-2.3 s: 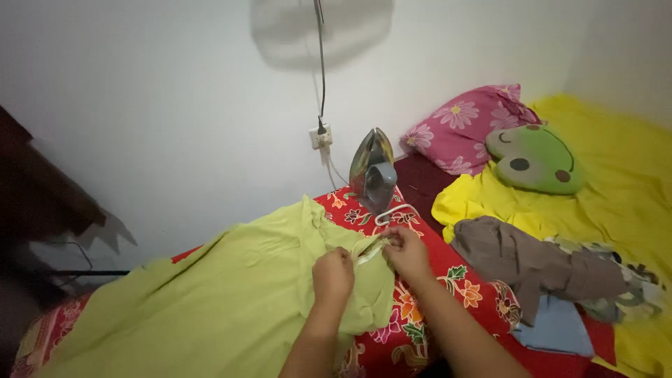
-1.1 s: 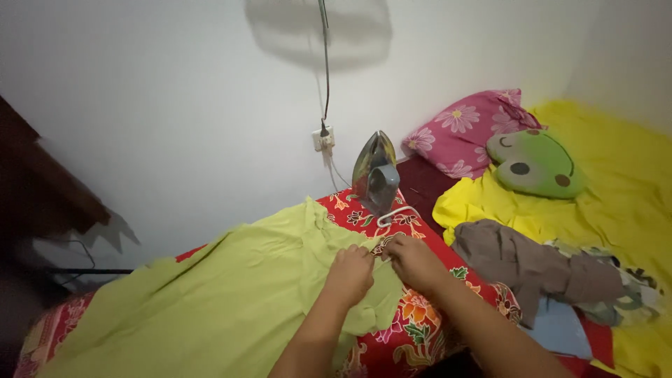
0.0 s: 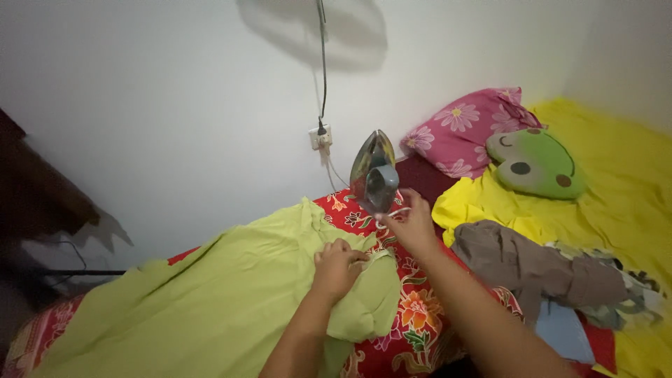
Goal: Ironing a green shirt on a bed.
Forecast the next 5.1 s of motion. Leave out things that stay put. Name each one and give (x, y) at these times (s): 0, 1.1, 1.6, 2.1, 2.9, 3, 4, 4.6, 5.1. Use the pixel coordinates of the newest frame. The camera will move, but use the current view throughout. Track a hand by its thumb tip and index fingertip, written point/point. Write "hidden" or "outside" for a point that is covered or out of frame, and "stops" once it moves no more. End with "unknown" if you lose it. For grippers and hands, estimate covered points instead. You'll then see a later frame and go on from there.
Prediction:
light green shirt: (236, 299) (233, 310) (232, 306) (230, 306) (226, 311) (226, 314) (227, 313) (226, 310) (232, 304)
grey electric iron: (375, 173) (436, 246) (445, 240) (420, 242) (399, 263) (399, 262) (420, 261) (435, 247) (433, 219)
left hand: (362, 270)/(366, 260) (363, 272)/(372, 263) (373, 276)/(385, 266) (361, 272)/(366, 269) (333, 266)/(334, 263) (332, 265)/(335, 263) (342, 269)/(340, 268) (344, 267)/(340, 267) (380, 254)/(376, 248)
right hand: (377, 214)/(402, 189) (409, 249)/(413, 226) (419, 242)/(424, 220) (396, 249)/(399, 227) (376, 268)/(382, 247) (375, 264)/(382, 245) (395, 262)/(401, 244) (407, 246)/(414, 232) (413, 202)/(429, 182)

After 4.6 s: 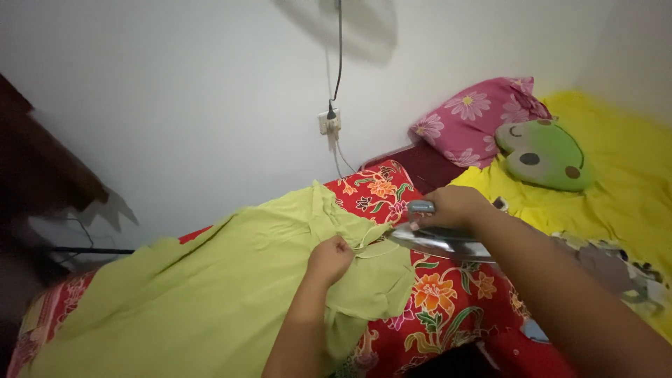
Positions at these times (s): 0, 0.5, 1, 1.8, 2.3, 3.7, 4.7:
light green shirt: (233, 289) (240, 282) (247, 277) (243, 280) (242, 282) (241, 288) (230, 289)
grey electric iron: (441, 233) (439, 205) (388, 163) (394, 166) (394, 166) (425, 240) (403, 247)
left hand: (349, 250)/(345, 251) (385, 239)/(381, 233) (378, 237)/(372, 229) (370, 241)/(370, 237) (358, 242)/(359, 241) (355, 246)/(351, 239) (327, 262)/(324, 260)
right hand: (414, 231)/(421, 218) (421, 189)/(437, 169) (403, 154)/(421, 145) (392, 235)/(401, 230) (400, 231)/(405, 226) (396, 238)/(399, 219) (376, 249)/(383, 230)

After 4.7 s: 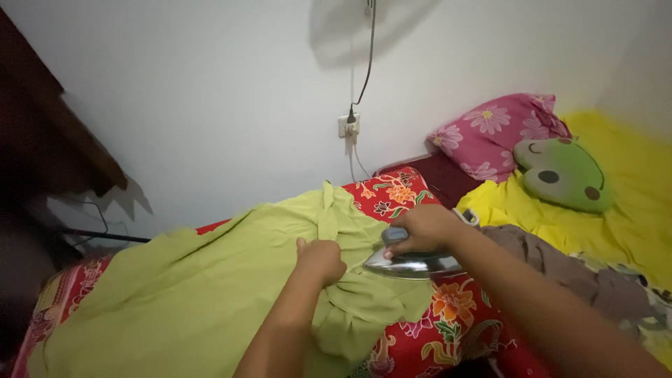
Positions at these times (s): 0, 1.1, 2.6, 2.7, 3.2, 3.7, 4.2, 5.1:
light green shirt: (237, 286) (251, 278) (253, 286) (253, 286) (250, 291) (250, 293) (244, 296) (251, 290)
grey electric iron: (416, 257) (411, 157) (405, 172) stops
red floral cloth: (452, 296) (452, 296) (452, 296) (452, 296) (452, 296) (452, 296) (452, 296) (463, 270)
left hand: (336, 266)/(333, 264) (371, 265)/(371, 260) (395, 306)/(373, 272) (391, 329)/(370, 288) (388, 311)/(381, 291) (401, 330)/(396, 306) (414, 325)/(392, 300) (469, 363)/(439, 289)
right hand: (389, 258)/(397, 238) (423, 147)/(442, 142) (421, 258)/(439, 262) (417, 261)/(428, 266) (407, 264)/(409, 238) (419, 247)/(426, 241) (491, 239)/(478, 258) (478, 235)/(470, 238)

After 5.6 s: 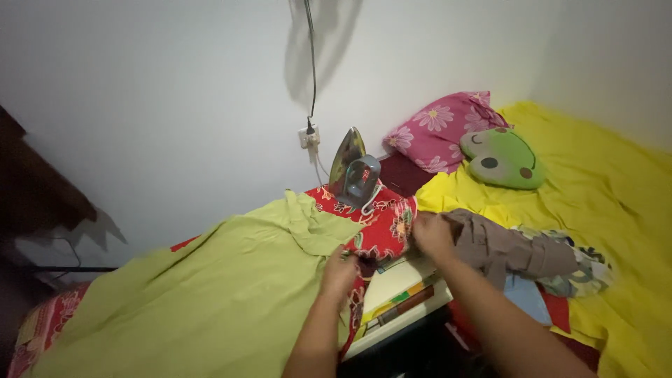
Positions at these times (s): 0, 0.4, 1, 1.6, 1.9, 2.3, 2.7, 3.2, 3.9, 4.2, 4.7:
light green shirt: (218, 296) (218, 298) (216, 300) (216, 298) (222, 296) (225, 301) (225, 310) (243, 316) (248, 314) (247, 318) (245, 301)
red floral cloth: (380, 231) (378, 233) (376, 233) (351, 222) (388, 239) (420, 248) (432, 248) stops
left hand: (355, 258)/(347, 245) (346, 249)/(351, 243) (345, 247)/(348, 242) (331, 244)/(340, 257) (405, 298)/(396, 278) (421, 311)/(419, 292) (353, 297)/(348, 294) (180, 364)/(152, 364) outside outside outside
right hand: (412, 216)/(412, 220) (382, 274)/(380, 267) (379, 261)/(388, 265) (387, 216)/(386, 216) (407, 187)/(398, 211) (458, 241)/(483, 216) (362, 266)/(387, 254) (369, 246)/(373, 233) (393, 243)/(403, 238) (370, 245)/(369, 242) (377, 217)/(382, 205)

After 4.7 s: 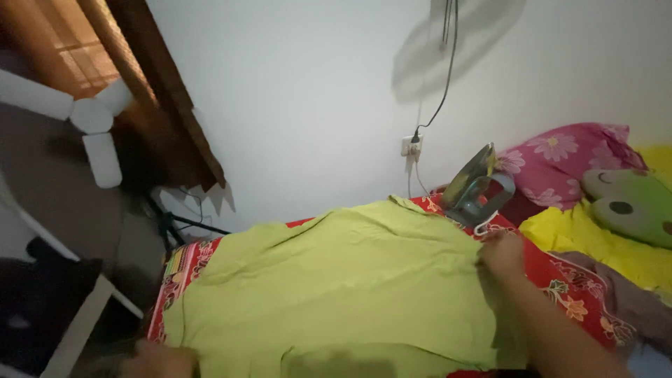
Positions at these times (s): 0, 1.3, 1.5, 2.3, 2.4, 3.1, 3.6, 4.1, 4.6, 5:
light green shirt: (336, 294) (340, 289) (340, 289) (322, 277) (320, 275) (325, 270) (340, 291) (342, 300) (337, 312) (344, 304)
left hand: (207, 358)/(186, 338) (437, 332)/(435, 323) (384, 296)/(382, 294) (220, 261)/(214, 252) (219, 245)/(218, 236) (240, 231)/(233, 219) (265, 284)/(252, 271) (207, 340)/(174, 342) (170, 359)/(149, 364) (165, 324)/(162, 328)
right hand: (478, 246)/(485, 235) (468, 205)/(488, 201) (468, 212)/(496, 200) (403, 221)/(415, 218) (415, 209)/(422, 207) (376, 209)/(379, 199) (442, 255)/(453, 245) (468, 251)/(483, 253) (436, 271)/(451, 252) (335, 296)/(338, 279)

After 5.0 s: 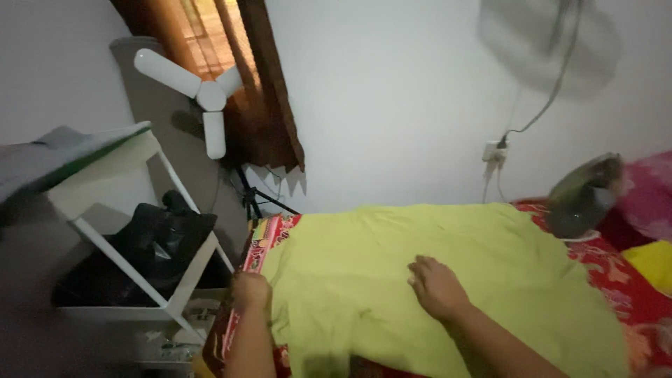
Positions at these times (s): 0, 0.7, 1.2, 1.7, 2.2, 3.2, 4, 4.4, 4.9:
light green shirt: (420, 289) (410, 274) (416, 275) (419, 282) (416, 285) (415, 297) (410, 297) stops
left hand: (252, 273)/(248, 276) (267, 248)/(269, 242) (280, 248)/(270, 239) (326, 261)/(313, 243) (296, 311)/(269, 292) outside outside (554, 343)/(551, 333) (567, 347)/(549, 311)
right hand: (412, 279)/(415, 264) (392, 272)/(395, 249) (393, 273)/(395, 250) (390, 272)/(396, 253) (451, 290)/(457, 264) (566, 299)/(570, 286) (588, 296)/(597, 293) (583, 309)/(596, 304) (583, 302)/(593, 301)

